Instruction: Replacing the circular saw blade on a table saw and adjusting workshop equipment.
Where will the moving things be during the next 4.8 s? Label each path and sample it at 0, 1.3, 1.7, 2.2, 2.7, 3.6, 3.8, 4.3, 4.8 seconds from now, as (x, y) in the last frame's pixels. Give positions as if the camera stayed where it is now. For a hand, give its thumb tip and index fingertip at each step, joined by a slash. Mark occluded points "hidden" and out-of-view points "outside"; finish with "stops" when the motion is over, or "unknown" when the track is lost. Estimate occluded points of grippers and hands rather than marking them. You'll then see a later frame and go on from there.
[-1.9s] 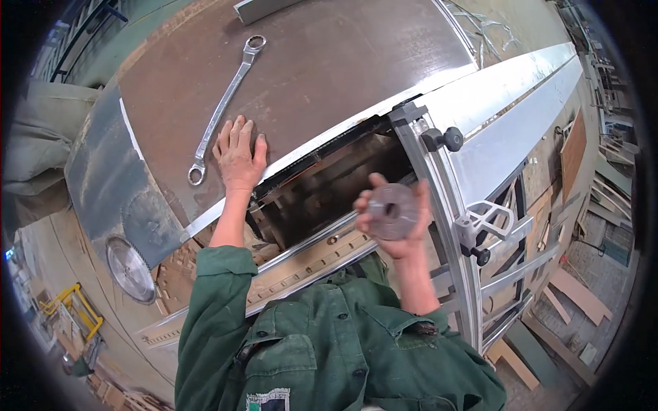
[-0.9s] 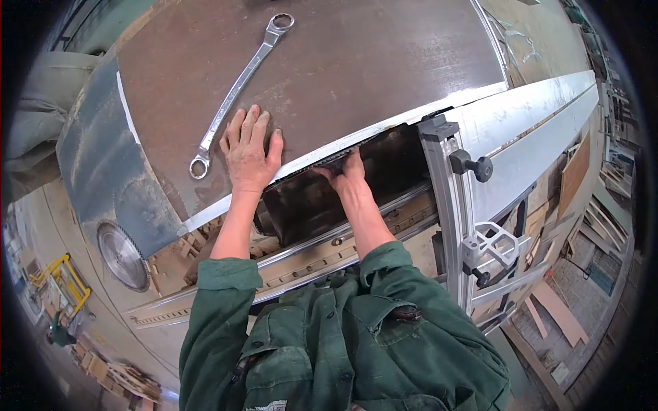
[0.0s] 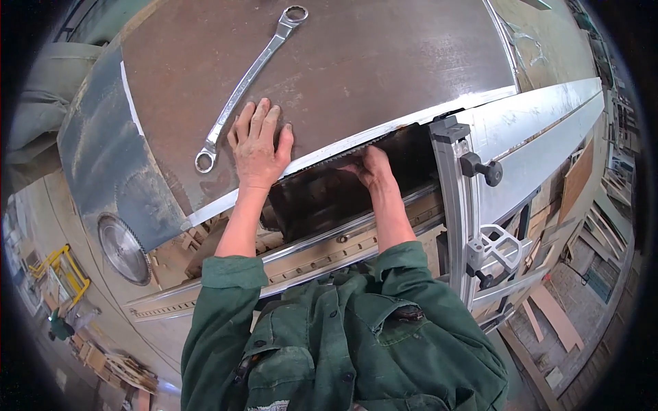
right hand: (356, 143)/(343, 139) (332, 146)/(326, 145) (330, 142)/(320, 146) (333, 158)/(331, 148) (341, 155)/(338, 155) (343, 152)/(341, 150) (339, 154)/(334, 154) (341, 155)/(343, 152) (347, 150)/(335, 155)

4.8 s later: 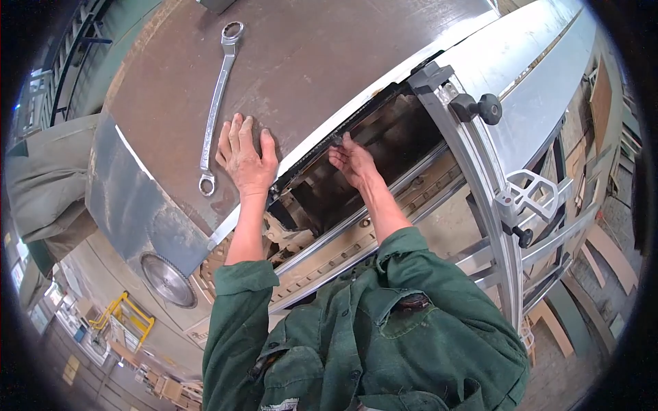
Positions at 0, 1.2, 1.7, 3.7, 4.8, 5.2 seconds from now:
dark arbor nut: (336, 141) (331, 137) (332, 143) (341, 142) (338, 143) (356, 135)
right hand: (347, 133)/(337, 141) (342, 129)/(331, 143) (335, 137)/(338, 139) (347, 138)/(344, 136) (355, 129)/(338, 144) (369, 123)/(347, 132)

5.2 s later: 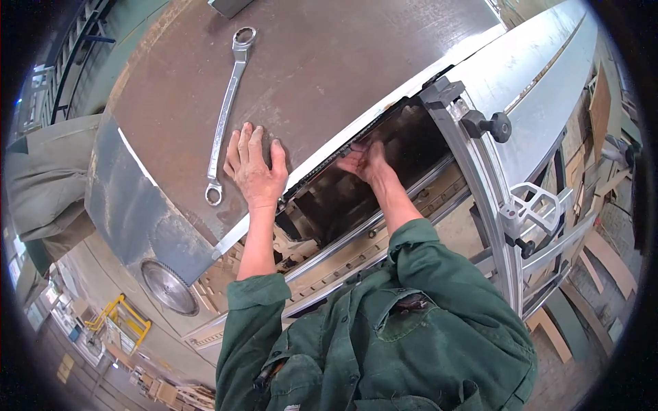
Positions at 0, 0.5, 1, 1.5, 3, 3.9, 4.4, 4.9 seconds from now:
dark arbor nut: (356, 148) (348, 155) (347, 153) (349, 149) (335, 153) (326, 149) (330, 148) (333, 154)
left hand: (274, 145)/(259, 129) (274, 150)/(255, 134) (274, 146)/(255, 131) (272, 146)/(254, 132) (267, 149)/(253, 135) (261, 147)/(246, 134) (260, 150)/(245, 136) (263, 147)/(249, 133)
right hand: (369, 136)/(348, 145) (357, 141)/(345, 148) (355, 138)/(349, 142) (352, 136)/(346, 147) (340, 145)/(331, 154) (330, 139)/(323, 147) (324, 148)/(329, 145) (336, 144)/(334, 145)

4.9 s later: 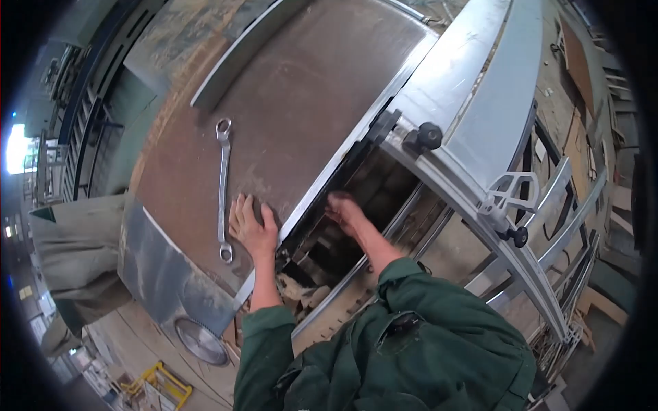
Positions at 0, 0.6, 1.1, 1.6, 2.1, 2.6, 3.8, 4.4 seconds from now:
dark arbor nut: (330, 203) (335, 199) (345, 187) (342, 191) (338, 195) (333, 199) (327, 207) (329, 203)
large silver double ring wrench: (223, 190) (223, 190) (223, 190) (226, 198) (243, 211) (331, 278) (298, 257) (296, 256)
left hand: (264, 207)/(251, 197) (272, 206)/(257, 194) (271, 201)/(254, 193) (236, 222)/(218, 220) (254, 252)/(247, 248) (315, 329)/(310, 333) (303, 290)/(298, 292) (286, 294)/(280, 292)
right hand: (331, 195)/(331, 196) (338, 190)/(332, 198) (344, 176)/(341, 184) (338, 194)/(336, 196) (345, 174)/(337, 177) (359, 186)/(344, 198) (347, 177)/(334, 186) (353, 158)/(341, 160)

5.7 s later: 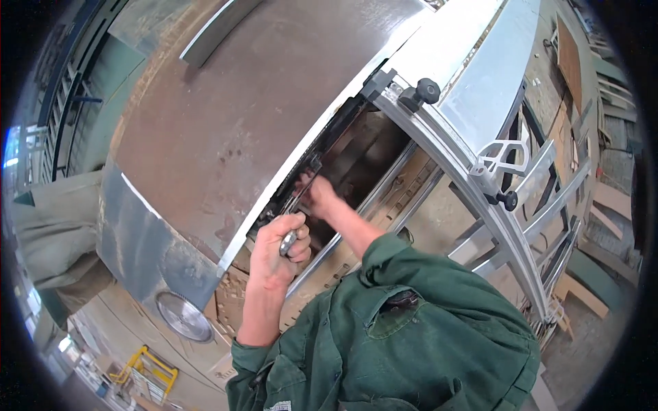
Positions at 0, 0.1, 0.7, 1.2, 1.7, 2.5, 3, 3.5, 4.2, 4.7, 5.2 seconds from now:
dark arbor nut: (315, 164) (314, 162) (318, 164) (326, 158) (323, 159) (317, 161) (315, 162) (319, 162) (318, 164) (315, 166) (314, 161)
large silver double ring wrench: (297, 202) (296, 199) (307, 186) (302, 186) (301, 187) (296, 187) (288, 200) (287, 200) (283, 206) (282, 213) (282, 212)
left hand: (295, 217)/(293, 228) (294, 218)/(292, 229) (300, 208)/(297, 220) (296, 216)/(294, 225) (300, 214)/(296, 222) (290, 217)/(288, 224) (273, 236)/(274, 244) (270, 245)/(269, 240) (267, 249)/(265, 246) (270, 254)/(269, 248) (266, 245)/(267, 244)
right hand: (305, 173)/(301, 175) (294, 174)/(292, 172) (330, 157)/(321, 161) (340, 133)/(332, 134) (326, 147)/(324, 140) (344, 140)/(328, 144) (347, 126)/(330, 137) (343, 120)/(331, 124) (345, 119)/(332, 125) (338, 122)/(324, 134) (376, 191)/(379, 186)

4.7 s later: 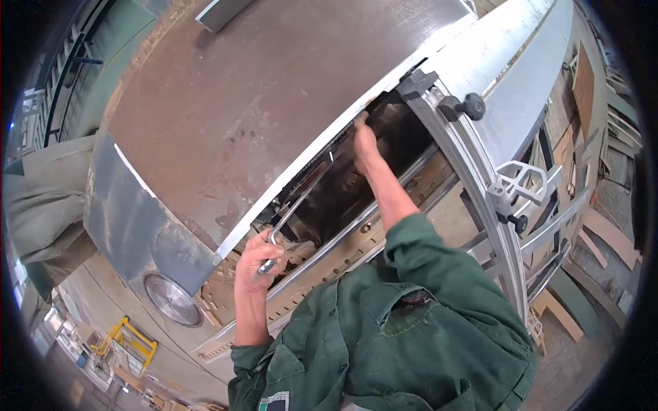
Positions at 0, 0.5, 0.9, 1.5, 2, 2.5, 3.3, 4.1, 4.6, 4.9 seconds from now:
dark arbor nut: (329, 156) (335, 158) (338, 161) (339, 157) (336, 155) (333, 154) (313, 156) hidden hidden hidden
large silver double ring wrench: (294, 206) (296, 206) (299, 206) (298, 205) (295, 203) (292, 202) (300, 198) (313, 191) (317, 190) (324, 187)
small dull steel wrench: (375, 219) (375, 219) (388, 206) (388, 171) (364, 148) (365, 138) (370, 133) hidden hidden hidden
left hand: (278, 249)/(276, 242) (274, 240)/(276, 238) (276, 240)/(277, 240) (273, 241)/(276, 238) (272, 243)/(275, 238) (269, 246)/(272, 239) (310, 250)/(306, 240) (348, 263)/(331, 259) (353, 252)/(337, 256) (360, 256)/(344, 257)
right hand: (359, 114)/(340, 123) (390, 191)/(393, 186) (386, 206)/(388, 217) (372, 164)/(371, 162) (356, 145)/(351, 146) (357, 133)/(355, 134) (417, 105)/(403, 107) (396, 109)/(404, 111) (386, 110)/(396, 108) (388, 115)/(398, 109)

